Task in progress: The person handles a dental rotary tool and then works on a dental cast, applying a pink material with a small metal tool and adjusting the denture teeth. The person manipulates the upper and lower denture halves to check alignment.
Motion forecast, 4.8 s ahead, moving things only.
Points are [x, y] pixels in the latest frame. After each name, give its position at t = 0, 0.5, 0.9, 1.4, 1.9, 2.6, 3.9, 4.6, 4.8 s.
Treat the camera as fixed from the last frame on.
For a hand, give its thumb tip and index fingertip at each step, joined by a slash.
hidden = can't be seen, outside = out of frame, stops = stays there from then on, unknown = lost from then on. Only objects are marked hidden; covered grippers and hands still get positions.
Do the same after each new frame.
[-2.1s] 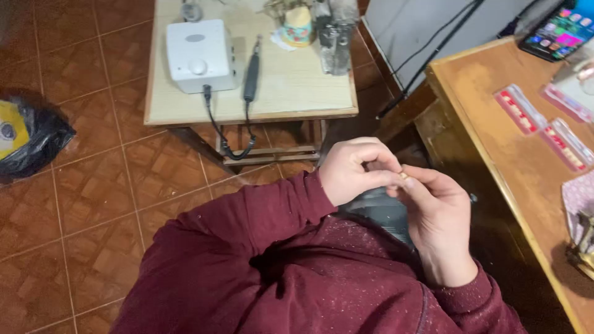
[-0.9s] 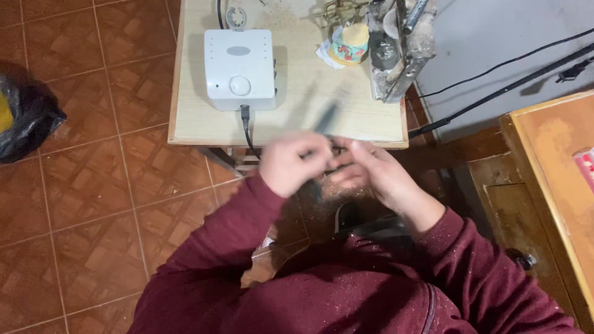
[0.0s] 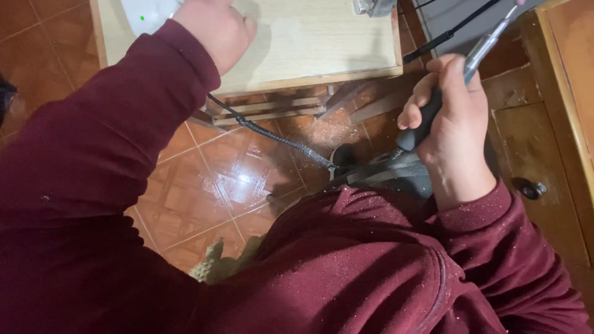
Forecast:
dark rotary handpiece with pink bur: [451, 88] [378, 120] [369, 137] stops
small denture tooth: hidden [337, 106] [346, 128] stops
left hand: [237, 35]/[229, 34] [336, 108]/[333, 103] [348, 134]/[345, 121] stops
right hand: [460, 60]/[438, 70] [362, 128]/[366, 103] [338, 144]/[362, 141] [342, 143]/[360, 143] [343, 139]/[359, 143] [343, 138]/[365, 140] [344, 141]/[371, 142] [346, 142]/[364, 147] [346, 140]/[367, 147]

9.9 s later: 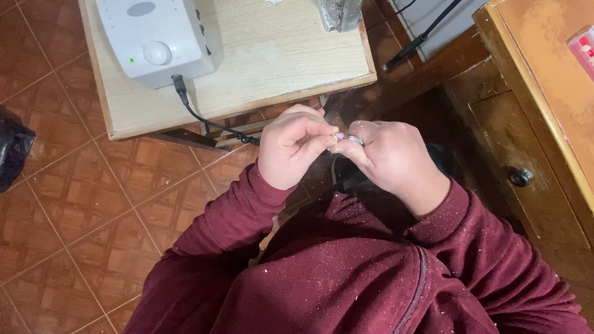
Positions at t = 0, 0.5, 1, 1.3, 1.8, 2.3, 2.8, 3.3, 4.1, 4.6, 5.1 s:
dark rotary handpiece with pink bur: [357, 141] [359, 140] [358, 143] [359, 143] [361, 143] [362, 142] [362, 141] [360, 143] [378, 136] [379, 135] [400, 109]
left hand: [334, 139]/[330, 130] [336, 139]/[333, 131] [337, 138]/[333, 131] [336, 137]/[333, 129] [337, 140]/[335, 132] [339, 142]/[338, 133] [341, 143]/[338, 132] [341, 142]/[336, 134] [340, 145]/[342, 127] [341, 143]/[346, 129] [319, 114]/[314, 111]
right hand: [334, 145]/[351, 144] [333, 144]/[354, 147] [334, 145]/[349, 151] [335, 146]/[355, 150] [338, 147]/[358, 146] [339, 148]/[361, 147] [338, 147]/[358, 147] [336, 147]/[358, 148] [345, 139]/[346, 146] [348, 138]/[346, 144] [384, 114]/[387, 108]

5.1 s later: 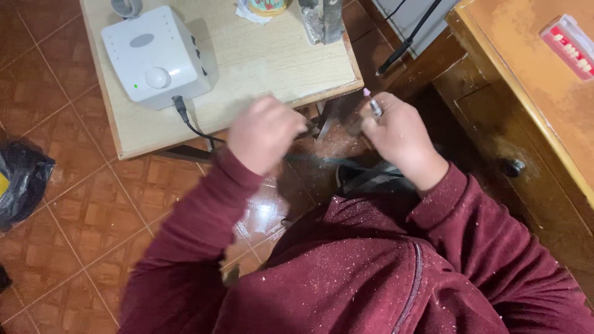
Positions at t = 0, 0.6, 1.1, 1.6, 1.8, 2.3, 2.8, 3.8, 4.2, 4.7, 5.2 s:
dark rotary handpiece with pink bur: [379, 114] [392, 114] [344, 109] [229, 60] [231, 71] [231, 71] [231, 71] [231, 71] [231, 71] hidden hidden
left hand: [303, 126]/[297, 125] [216, 93]/[219, 89] [341, 162]/[339, 158] [250, 89]/[245, 86] [305, 105]/[303, 103] [364, 127]/[361, 125] [509, 141]/[513, 138] outside outside outside outside
right hand: [365, 120]/[368, 114] [363, 124]/[381, 113] [343, 97]/[346, 55] [369, 111]/[367, 74] [349, 126]/[344, 110] [361, 178]/[358, 166] [515, 285]/[530, 268] outside outside outside outside

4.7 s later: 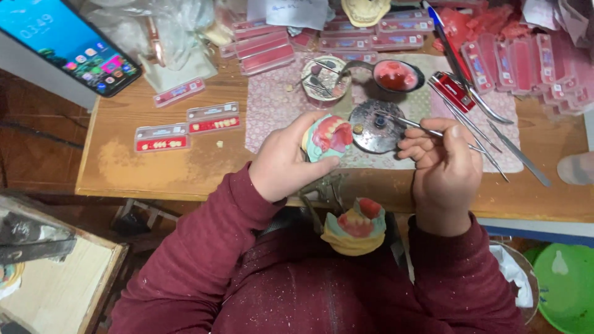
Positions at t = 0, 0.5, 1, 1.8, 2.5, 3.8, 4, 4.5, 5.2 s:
thin metal wax spatula: [438, 135] [444, 130] [447, 133] [449, 139] [448, 138] [443, 139] [443, 139] [431, 152] [365, 167]
left hand: [336, 162]/[330, 115] [344, 167]/[341, 128] stops
right hand: [459, 126]/[432, 121] [464, 128]/[437, 124] [469, 132]/[441, 126] [454, 138]/[440, 132] [454, 138]/[440, 132] [454, 139]/[438, 133] [453, 140]/[438, 133] [441, 154]/[423, 147] [375, 182]/[359, 168]

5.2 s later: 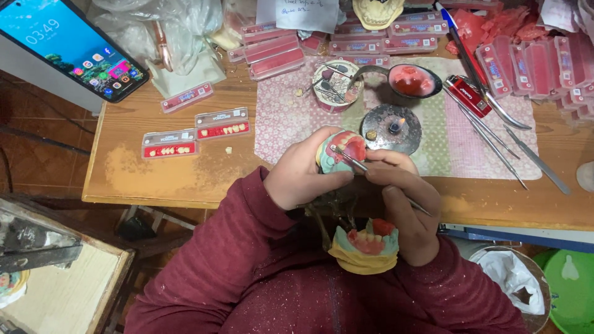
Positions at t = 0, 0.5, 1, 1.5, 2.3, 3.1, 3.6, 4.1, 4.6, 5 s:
thin metal wax spatula: [381, 179] [380, 179] [423, 166] [497, 102] [490, 102] [481, 111] [481, 116] [477, 111] [482, 112] [476, 112]
right hand: [388, 191]/[371, 177] [387, 188]/[371, 177] [428, 176]/[410, 160] [516, 96]/[492, 92] [512, 100]/[489, 91] [493, 115]/[471, 102] [503, 110]/[475, 104] [499, 107]/[470, 98] [508, 111]/[483, 101] [499, 108]/[473, 101]

